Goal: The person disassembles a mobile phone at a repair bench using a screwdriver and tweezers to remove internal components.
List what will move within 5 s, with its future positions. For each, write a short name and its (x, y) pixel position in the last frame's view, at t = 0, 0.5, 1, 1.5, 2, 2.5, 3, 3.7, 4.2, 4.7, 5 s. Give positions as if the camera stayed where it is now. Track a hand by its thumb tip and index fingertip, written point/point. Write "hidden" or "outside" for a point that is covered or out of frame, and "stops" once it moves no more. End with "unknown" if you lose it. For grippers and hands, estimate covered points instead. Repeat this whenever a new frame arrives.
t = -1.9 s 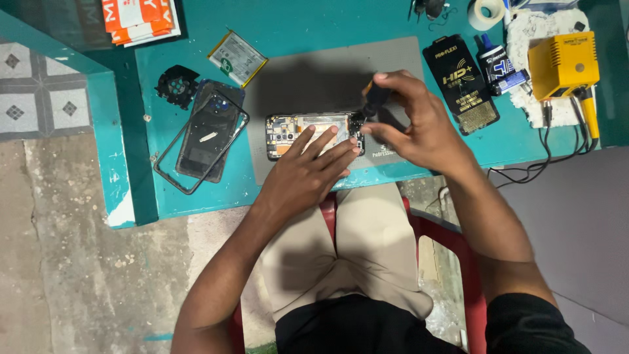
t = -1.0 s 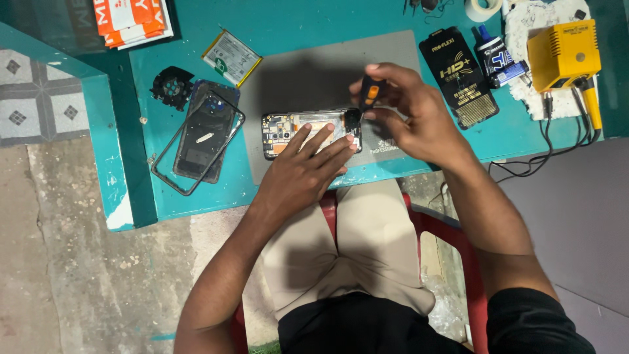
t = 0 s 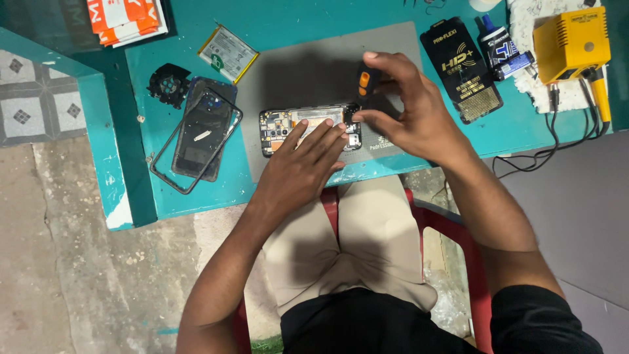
navy and orange screwdriver: (367, 84) (374, 79) (369, 89) (370, 88) (372, 83) (372, 79) (396, 56) (382, 68) (381, 70) (366, 75) (370, 71)
right hand: (360, 118)/(372, 59) (364, 108)/(380, 54) (373, 112)/(378, 69) (364, 119)/(382, 69) (372, 107)/(378, 59) (360, 118)/(383, 54) (372, 89)/(419, 33) (365, 95)/(397, 41) (364, 96)/(395, 45) (357, 111)/(371, 57) (363, 93)/(376, 46)

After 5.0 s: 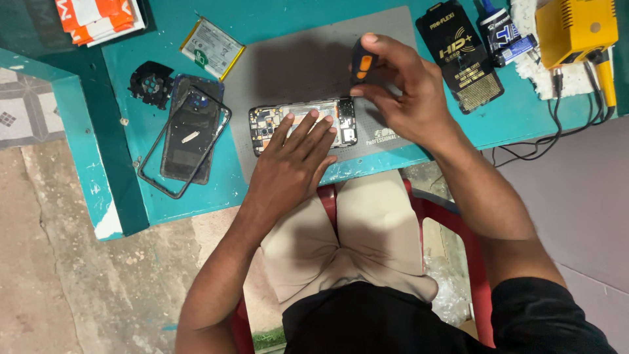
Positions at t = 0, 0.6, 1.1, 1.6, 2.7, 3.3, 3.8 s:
left hand: (334, 162)/(331, 131) (332, 131)/(333, 107) (350, 95)/(357, 90) (336, 81)/(340, 70) (302, 156)/(297, 135) stops
right hand: (357, 87)/(367, 38) (356, 87)/(370, 41) (351, 84)/(373, 30) (362, 91)/(370, 37) (367, 89)/(384, 42) (360, 97)/(368, 42) (348, 89)/(371, 30)

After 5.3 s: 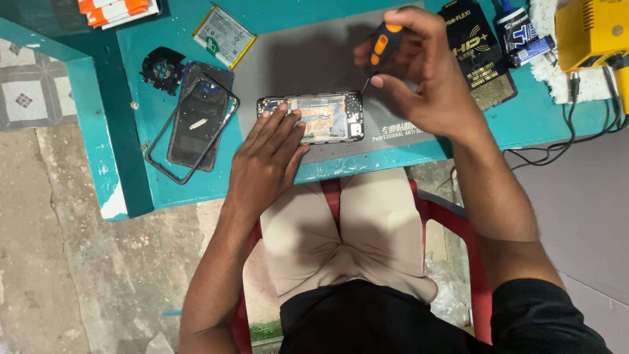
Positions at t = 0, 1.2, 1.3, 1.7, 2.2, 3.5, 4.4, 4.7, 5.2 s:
navy and orange screwdriver: (382, 49) (380, 65) (380, 61) (379, 59) (376, 60) (417, 28) (404, 54) stops
narrow black speaker module: (355, 115) (355, 115) (355, 115) (355, 115) (355, 115) (355, 115) (357, 104) stops
right hand: (366, 83)/(390, 24) (364, 87)/(385, 26) (373, 77)/(383, 25) (374, 80)/(379, 24) (362, 89)/(385, 23) (386, 70)/outside (350, 140)/(336, 112) (365, 131)/(343, 116) (353, 134)/(343, 112)

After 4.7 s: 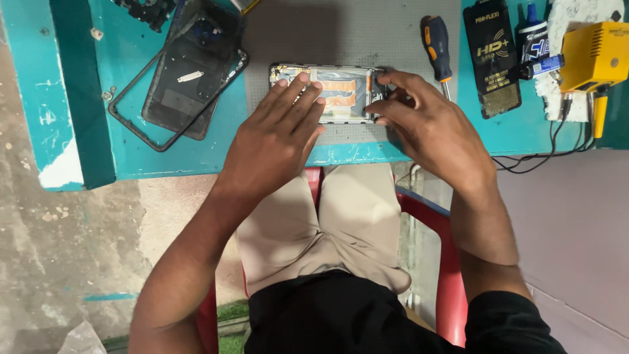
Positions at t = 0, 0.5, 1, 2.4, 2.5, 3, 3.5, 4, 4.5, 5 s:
narrow black speaker module: (378, 93) (379, 92) (380, 92) (385, 96) (384, 96) (380, 96) (374, 95) (378, 93) (379, 99) (391, 85)
right hand: (387, 127)/(370, 108) (375, 129)/(370, 103) (376, 124)/(381, 62) (388, 121)/(391, 106) (388, 119)/(393, 107) (389, 121)/(394, 106) (387, 117)/(392, 107) (389, 118)/(397, 106) (390, 124)/(393, 111) (401, 107)/(410, 99)

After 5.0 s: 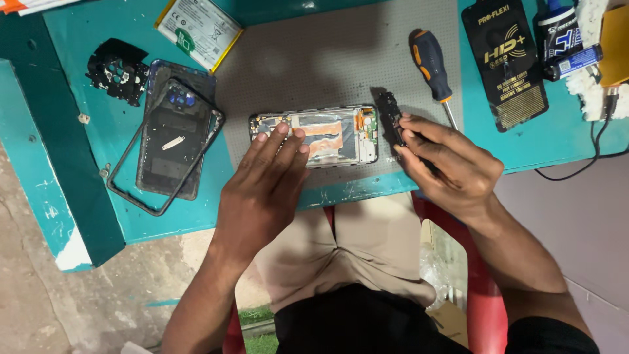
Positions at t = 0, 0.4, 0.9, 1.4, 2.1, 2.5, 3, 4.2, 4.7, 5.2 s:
narrow black speaker module: (389, 115) (394, 102) (394, 75) (398, 68) (403, 58) (408, 54) (406, 52) (387, 55) stops
opened phone chassis: (314, 138) (316, 138) (320, 146) (315, 151) (321, 153) (323, 151) (325, 149) (312, 141) stops
left hand: (304, 171)/(307, 149) (305, 173)/(308, 149) (308, 176)/(308, 158) (305, 180)/(303, 159) (312, 181)/(308, 159) (314, 179)/(310, 156) (314, 178)/(311, 155) (306, 170)/(300, 153) stops
right hand: (400, 143)/(407, 136) (400, 133)/(408, 122) (398, 108)/(403, 97) (409, 101)/(407, 89) (409, 103)/(408, 87) (414, 102)/(414, 84) (416, 102)/(412, 83) (419, 87)/(447, 61) (445, 79)/(469, 45) (385, 112)/(392, 99)

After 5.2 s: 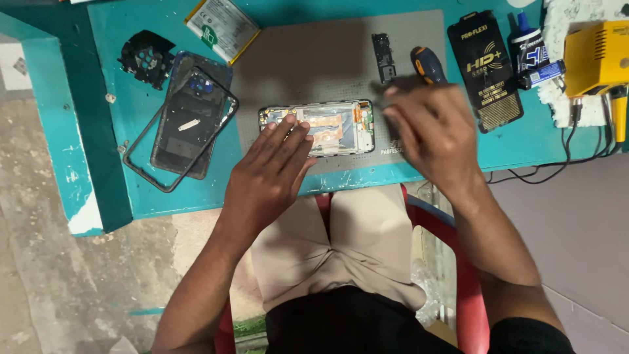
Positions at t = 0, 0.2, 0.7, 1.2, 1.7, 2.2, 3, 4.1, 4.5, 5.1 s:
narrow black speaker module: (384, 57) (384, 57) (384, 57) (384, 57) (384, 57) (384, 57) (384, 57) (384, 57) (384, 57) (392, 91)
left hand: (312, 160)/(310, 140) (311, 160)/(308, 139) (312, 163)/(309, 139) (310, 161)/(309, 140) (303, 157)/(309, 140) stops
right hand: (382, 107)/(388, 94) (366, 118)/(365, 102) (369, 101)/(372, 94) (369, 106)/(371, 97) (370, 101)/(373, 91) (371, 103)/(367, 97) (381, 103)/(374, 92) (372, 113)/(374, 105) (379, 77)/(389, 60) (397, 107)/(403, 98)

